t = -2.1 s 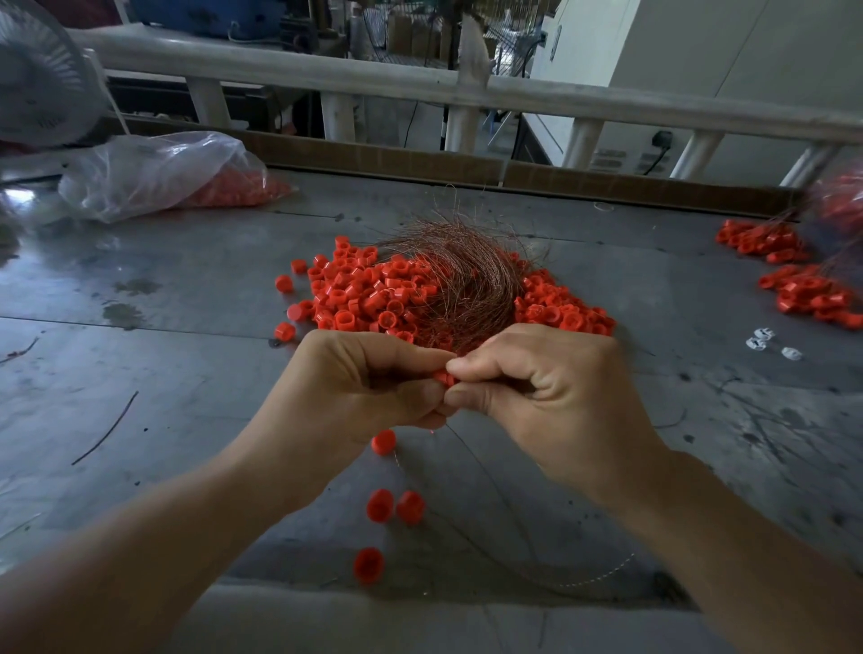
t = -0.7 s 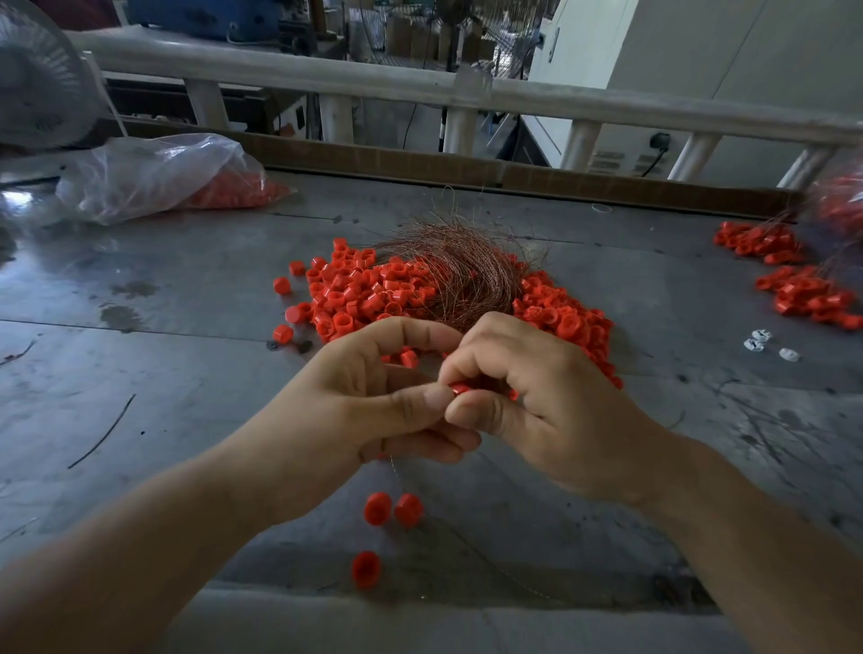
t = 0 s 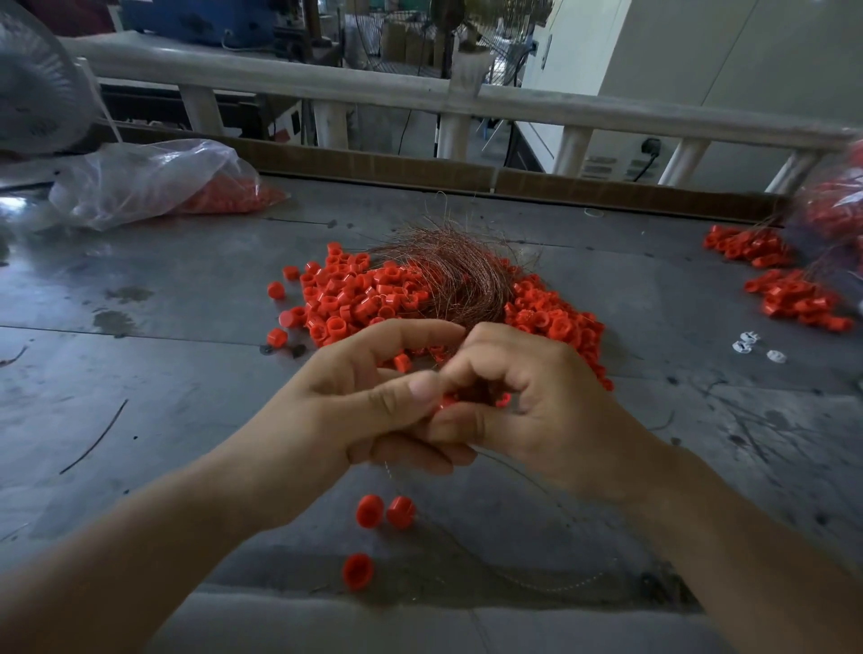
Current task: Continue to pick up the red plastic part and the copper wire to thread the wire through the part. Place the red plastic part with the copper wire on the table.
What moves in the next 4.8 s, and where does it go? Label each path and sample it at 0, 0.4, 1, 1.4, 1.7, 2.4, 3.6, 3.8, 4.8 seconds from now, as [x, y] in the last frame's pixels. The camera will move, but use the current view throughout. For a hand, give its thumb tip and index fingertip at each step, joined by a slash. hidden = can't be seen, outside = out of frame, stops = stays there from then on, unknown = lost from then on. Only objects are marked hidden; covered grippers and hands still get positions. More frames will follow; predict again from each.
red plastic cap: [449, 401] [445, 398] [434, 395] [426, 393] [413, 468] [389, 494] stops
thin copper wire: [510, 468] [492, 462] [465, 462] [453, 462] [446, 462] hidden hidden hidden hidden
left hand: [463, 403]/[478, 331] [443, 382]/[470, 346] [435, 394]/[462, 373] [429, 396]/[445, 373] [334, 328]/[341, 306] [364, 339]/[372, 329] [432, 390]/[456, 311] [427, 383]/[450, 331] [433, 405]/[454, 359]
right hand: [418, 423]/[415, 404] [436, 417]/[427, 381] [444, 439]/[426, 391] [445, 427]/[438, 422] [447, 459]/[436, 464] [466, 385]/[467, 381] [476, 335]/[469, 331] [472, 344]/[466, 343] [471, 344]/[463, 347]

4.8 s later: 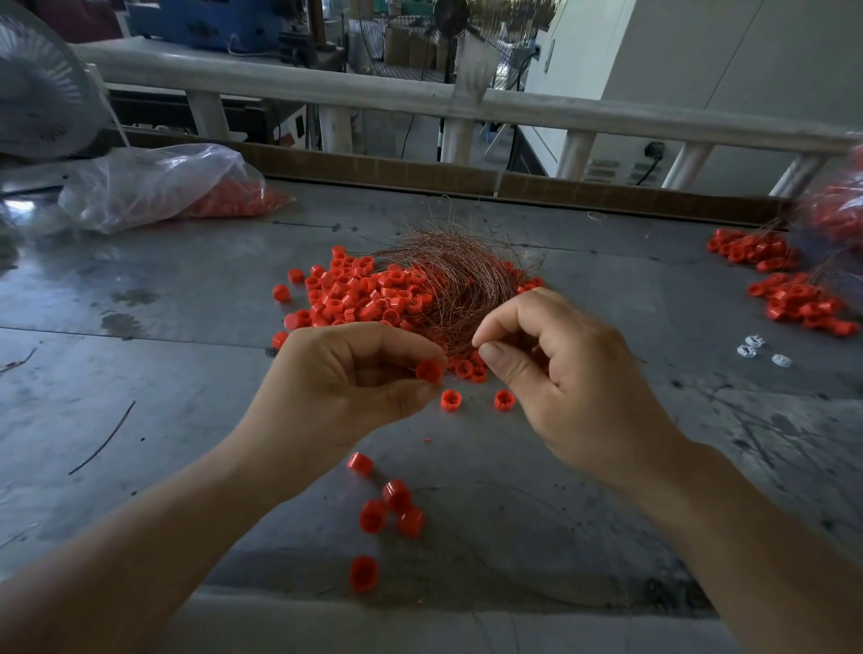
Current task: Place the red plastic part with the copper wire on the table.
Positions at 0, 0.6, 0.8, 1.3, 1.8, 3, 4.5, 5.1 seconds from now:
small red plastic insert: hidden hidden hidden hidden hidden hidden [520, 351] [495, 351]
thin copper wire: [472, 348] [458, 359] [458, 362] [461, 360] [458, 362] [469, 442] [467, 447] [461, 452]
left hand: [439, 407]/[460, 361] [432, 407]/[455, 337] [430, 410]/[454, 339] [419, 398]/[452, 330] [423, 395]/[455, 331] [433, 399]/[462, 368] [430, 408]/[459, 370] [429, 409]/[465, 368]
right hand: [477, 346]/[468, 349] [458, 357]/[460, 365] [458, 364]/[459, 372] [467, 362]/[465, 369] [458, 367]/[463, 376] [497, 388]/[490, 373] [520, 340]/[500, 351] [487, 347]/[475, 351]

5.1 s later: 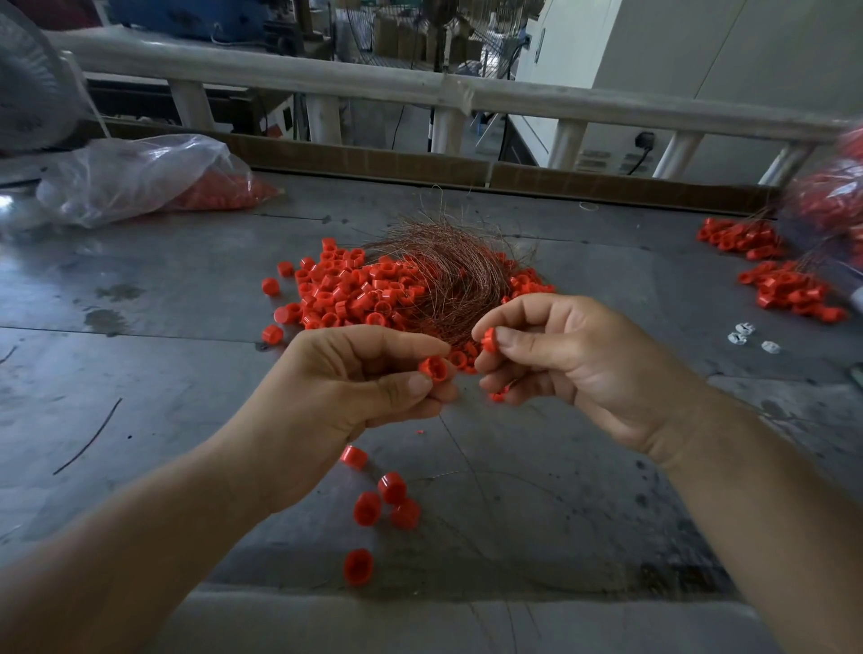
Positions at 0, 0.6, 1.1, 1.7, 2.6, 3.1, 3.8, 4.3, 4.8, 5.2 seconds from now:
red plastic cap: [434, 369] [428, 364] [432, 374] [433, 378] [445, 411] [448, 408] [447, 404] [452, 403] [408, 358] [401, 425]
small red plastic insert: [489, 341] [450, 361] [440, 372] [440, 377] hidden hidden hidden hidden hidden hidden
thin copper wire: [456, 442] [443, 445] [443, 456] [440, 460] hidden hidden [465, 472] [472, 473] [445, 366] [437, 429]
left hand: [423, 400]/[459, 358] [421, 395]/[444, 368] [428, 401]/[454, 367] [432, 406]/[458, 377] [453, 432]/[467, 368] [478, 439]/[474, 304] [456, 393]/[473, 342] [457, 409]/[471, 344] [415, 370]/[420, 352] [385, 395]/[396, 380]
right hand: [481, 338]/[468, 341] [438, 384]/[428, 350] [423, 398]/[423, 365] [425, 396]/[426, 365] [427, 445]/[405, 406] [428, 421]/[427, 414] [427, 439]/[416, 394] [427, 448]/[409, 392] [445, 373]/[438, 384] [421, 435]/[419, 417]

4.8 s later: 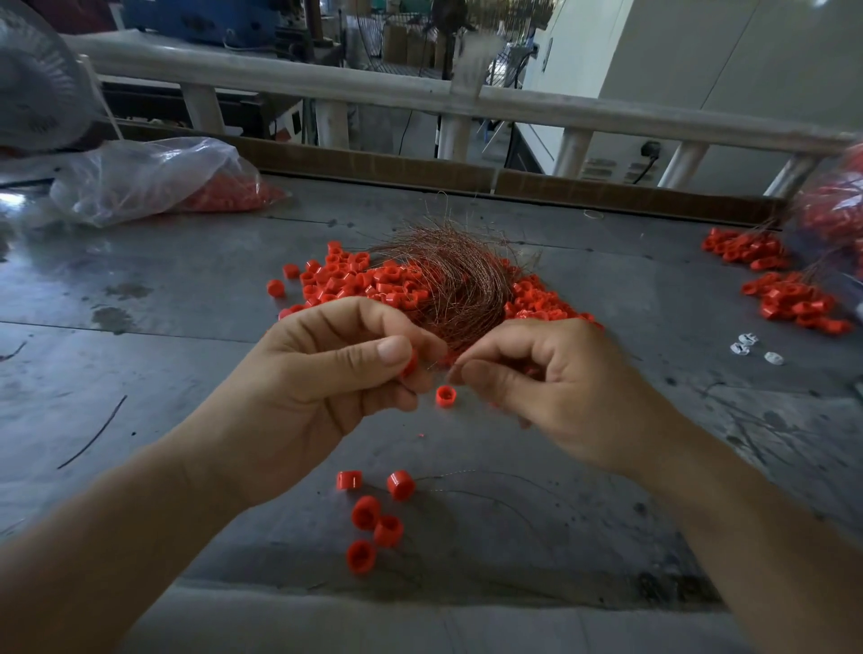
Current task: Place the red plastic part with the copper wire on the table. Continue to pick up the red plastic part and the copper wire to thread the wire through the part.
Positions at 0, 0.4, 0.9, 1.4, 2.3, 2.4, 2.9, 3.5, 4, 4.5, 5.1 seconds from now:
red plastic cap: [409, 361] [400, 428] [391, 499] stops
red plastic cap: hidden hidden hidden hidden [413, 378] [413, 380] [407, 379] [414, 389] [427, 380] [414, 358] [425, 364]
thin copper wire: [445, 369] [436, 433] [452, 480] hidden hidden hidden hidden hidden hidden hidden hidden
thin copper wire: hidden hidden hidden hidden hidden hidden [470, 348] [480, 339] [448, 364] [606, 207] [454, 351]
left hand: [414, 373]/[420, 355] [385, 397]/[396, 383] [354, 356]/[355, 344] [369, 370]/[371, 360] [417, 394]/[436, 371] [417, 392]/[438, 368] [410, 400]/[429, 375] [417, 402]/[446, 376] [437, 402]/[466, 362] [427, 392]/[448, 338] [429, 402]/[455, 353]
right hand: [445, 377]/[438, 387] [420, 438]/[419, 420] [431, 463]/[424, 454] [452, 426]/[457, 422] [473, 371]/[467, 357] [482, 368]/[472, 358] [488, 362]/[475, 348] [497, 340]/[481, 333] [458, 363]/[446, 355] [627, 209]/[640, 198] [459, 350]/[453, 357]

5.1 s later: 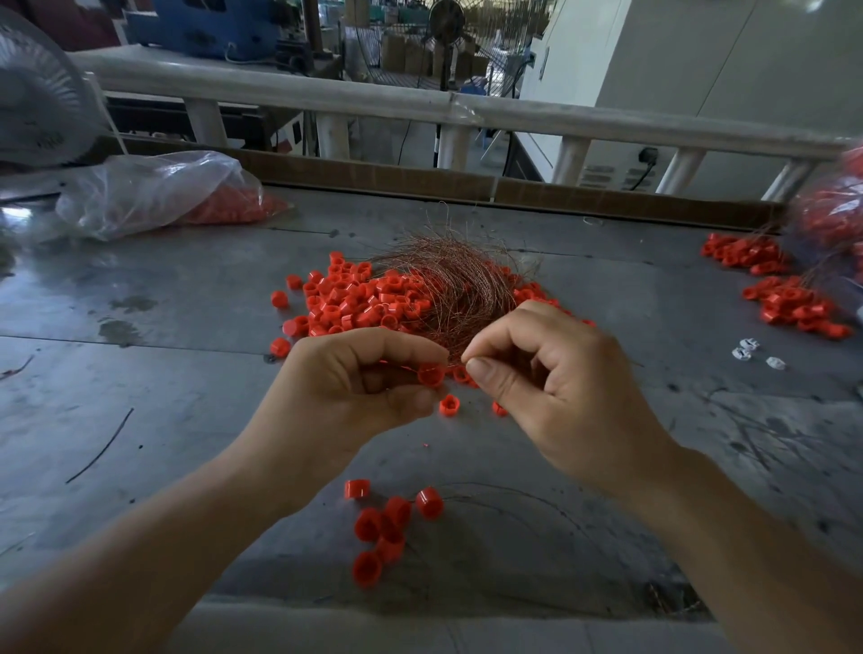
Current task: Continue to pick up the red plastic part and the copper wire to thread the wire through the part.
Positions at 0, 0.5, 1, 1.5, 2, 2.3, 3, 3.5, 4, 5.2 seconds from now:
red plastic cap: [430, 375] [425, 369] [434, 369] [440, 367] [437, 368] [446, 378] [444, 379] [443, 380] [442, 384] [443, 389]
small red plastic insert: hidden hidden hidden hidden hidden hidden hidden [519, 392] [505, 357] [474, 371]
thin copper wire: [458, 361] [464, 355] [457, 363] [462, 362] [462, 363] [466, 390] [512, 437] [509, 440] [506, 442] [503, 444]
left hand: [435, 413]/[460, 364] [427, 397]/[454, 364] [427, 409]/[459, 353] [430, 397]/[457, 338] [430, 400]/[459, 347] [439, 407]/[465, 358] [433, 402]/[465, 366] [439, 398]/[467, 360] [430, 405]/[467, 370] [433, 413]/[472, 372]
right hand: [464, 360]/[457, 368] [470, 355]/[463, 362] [461, 364]/[455, 376] [462, 366]/[468, 382] [460, 370]/[465, 384] [433, 394]/[438, 404] [529, 339]/[528, 343] [509, 387]/[502, 376] [501, 353]/[479, 345] [470, 365]/[464, 362]

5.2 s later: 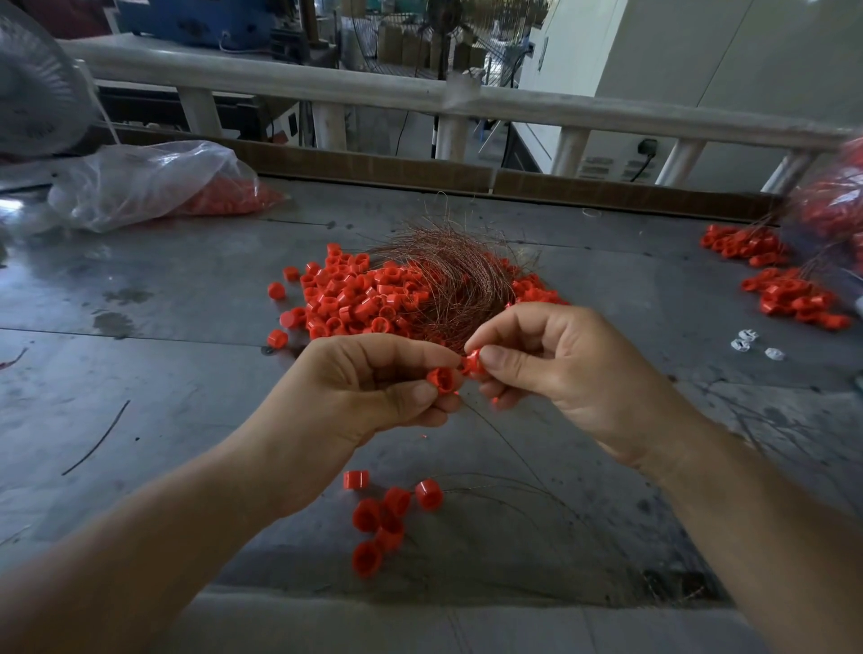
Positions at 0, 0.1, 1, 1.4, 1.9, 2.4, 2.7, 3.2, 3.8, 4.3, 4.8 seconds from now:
red plastic cap: [441, 380] [441, 381] [429, 377] [432, 385] [437, 384] [441, 383] [446, 391] [448, 396] [461, 389] [460, 390] hidden
small red plastic insert: [472, 363] [472, 364] [443, 375] [439, 385] [442, 384] [446, 383] hidden hidden hidden hidden hidden
thin copper wire: [502, 436] [501, 436] [487, 440] [483, 446] [477, 449] [469, 452] [471, 457] [492, 452] [515, 446] [517, 451] hidden
left hand: [431, 405]/[471, 363] [430, 406]/[470, 364] [423, 401]/[450, 377] [431, 405]/[460, 378] [435, 409]/[468, 378] [434, 412]/[466, 384] [448, 419]/[464, 368] [460, 421]/[457, 312] [452, 401]/[460, 315] [460, 410]/[466, 323] [477, 448]/[478, 343]
right hand: [468, 356]/[462, 354] [469, 359]/[460, 359] [427, 396]/[426, 363] [425, 405]/[422, 370] [427, 403]/[427, 372] [433, 399]/[433, 376] [432, 411]/[418, 363] [421, 399]/[429, 407] [452, 404]/[421, 372] [451, 396]/[426, 378] [426, 428]/[424, 427]

